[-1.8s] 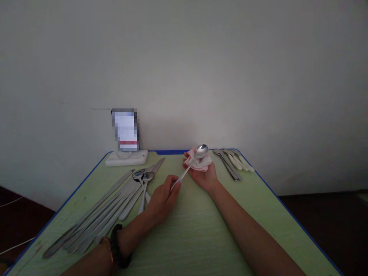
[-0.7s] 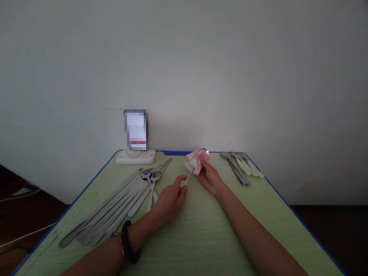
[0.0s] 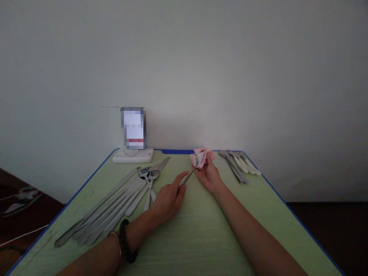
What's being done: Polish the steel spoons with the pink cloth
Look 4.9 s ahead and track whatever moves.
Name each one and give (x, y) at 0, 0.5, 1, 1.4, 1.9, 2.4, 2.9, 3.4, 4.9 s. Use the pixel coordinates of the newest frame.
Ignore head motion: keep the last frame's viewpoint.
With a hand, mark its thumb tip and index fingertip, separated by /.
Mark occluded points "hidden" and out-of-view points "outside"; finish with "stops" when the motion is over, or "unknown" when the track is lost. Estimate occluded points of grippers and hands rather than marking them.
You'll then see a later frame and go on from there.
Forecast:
pink and white cloth: (201, 158) (198, 161) (196, 162) (201, 160) (195, 162) (196, 163) (195, 163) (195, 163) (200, 162)
left hand: (184, 186)/(187, 174) (185, 187)/(188, 174) (187, 190)/(188, 174) (186, 190)/(190, 176) (186, 189)/(188, 173) (186, 193)/(188, 175) (186, 193)/(188, 175) (186, 193)/(188, 175) (187, 196)/(190, 177)
right hand: (206, 151)/(201, 152) (202, 153)/(197, 154) (197, 154)/(193, 156) (204, 152)/(200, 153) (197, 154)/(192, 156) (196, 155)/(193, 156) (195, 156)/(192, 157) (195, 156)/(192, 156) (201, 153)/(197, 155)

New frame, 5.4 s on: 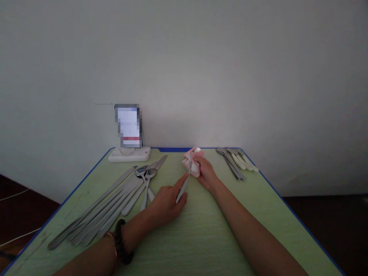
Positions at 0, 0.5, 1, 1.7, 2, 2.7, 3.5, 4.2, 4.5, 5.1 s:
right hand: (193, 158)/(191, 156) (193, 153)/(191, 154) (195, 151)/(192, 153) (193, 154)/(191, 154) (192, 160)/(193, 155) (193, 153)/(190, 154) (198, 150)/(195, 154) (193, 154)/(190, 155) (196, 151)/(195, 152) (191, 157)/(189, 157)

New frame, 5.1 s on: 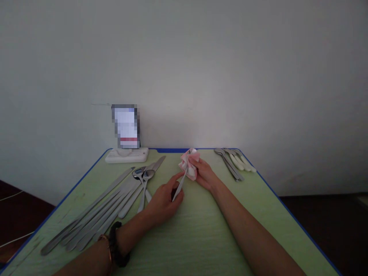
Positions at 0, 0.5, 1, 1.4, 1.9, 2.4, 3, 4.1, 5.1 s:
right hand: (188, 158)/(187, 157) (198, 150)/(194, 153) (190, 155)/(186, 160) (192, 153)/(190, 157) (191, 154)/(189, 157) (191, 154)/(191, 156) (195, 152)/(195, 156) (191, 156)/(193, 155) (197, 150)/(189, 156)

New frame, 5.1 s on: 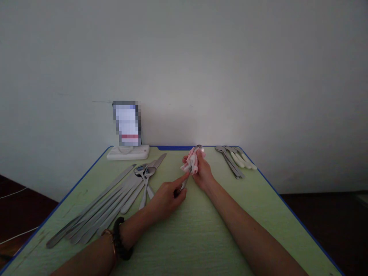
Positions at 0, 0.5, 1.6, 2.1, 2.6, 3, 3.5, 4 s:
pink and white cloth: (192, 160) (196, 159) (198, 158) (194, 158) (203, 158) (196, 160) stops
left hand: (185, 189)/(188, 172) (186, 194)/(191, 174) (186, 188)/(190, 174) (186, 187)/(189, 173) (187, 186)/(191, 180) (187, 186)/(189, 177) (189, 185)/(187, 193) (187, 182)/(189, 190)
right hand: (199, 147)/(190, 153) (204, 146)/(197, 151) (207, 146)/(199, 150) (202, 147)/(194, 151) (207, 145)/(204, 150) (198, 149)/(194, 153) (199, 148)/(194, 153) (197, 149)/(191, 156)

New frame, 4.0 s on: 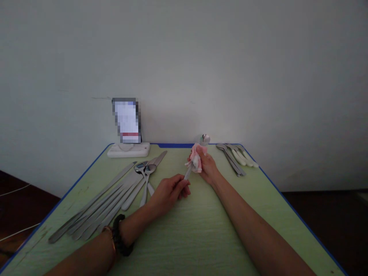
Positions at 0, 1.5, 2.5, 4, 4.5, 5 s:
long steel spoon: (194, 161) (189, 152) (187, 153) (188, 169) (190, 174) (184, 162)
pink and white cloth: (197, 158) (188, 166) (187, 171) (189, 162) (197, 157) (189, 159)
left hand: (188, 180)/(190, 188) (186, 177)/(185, 189) (185, 174)/(186, 186) (188, 184)/(184, 194) (190, 188)/(184, 201) (185, 174)/(186, 187)
right hand: (198, 146)/(192, 153) (183, 166)/(184, 163) (181, 164)/(183, 173) (191, 149)/(188, 156) (199, 146)/(194, 151) (192, 151)/(191, 144)

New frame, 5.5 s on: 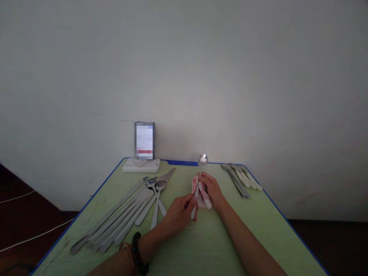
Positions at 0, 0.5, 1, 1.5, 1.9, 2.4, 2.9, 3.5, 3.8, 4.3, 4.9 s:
long steel spoon: (197, 186) (204, 186) (208, 192) (240, 176) (237, 176) (236, 176) (239, 177) (236, 179) stops
pink and white cloth: (201, 192) (202, 197) (205, 207) (207, 209) stops
left hand: (197, 196)/(197, 210) (196, 193)/(198, 194) (201, 189)/(201, 187) (202, 191)/(203, 190) stops
right hand: (199, 176)/(198, 179) (204, 171)/(202, 178) (208, 180)/(206, 188) (240, 173)/(239, 177) (237, 175)/(235, 174) (234, 174)/(234, 173) (237, 171)/(235, 172) (235, 175)/(235, 177) (234, 175)/(235, 177) (231, 174)/(234, 176) (230, 176)/(234, 174)

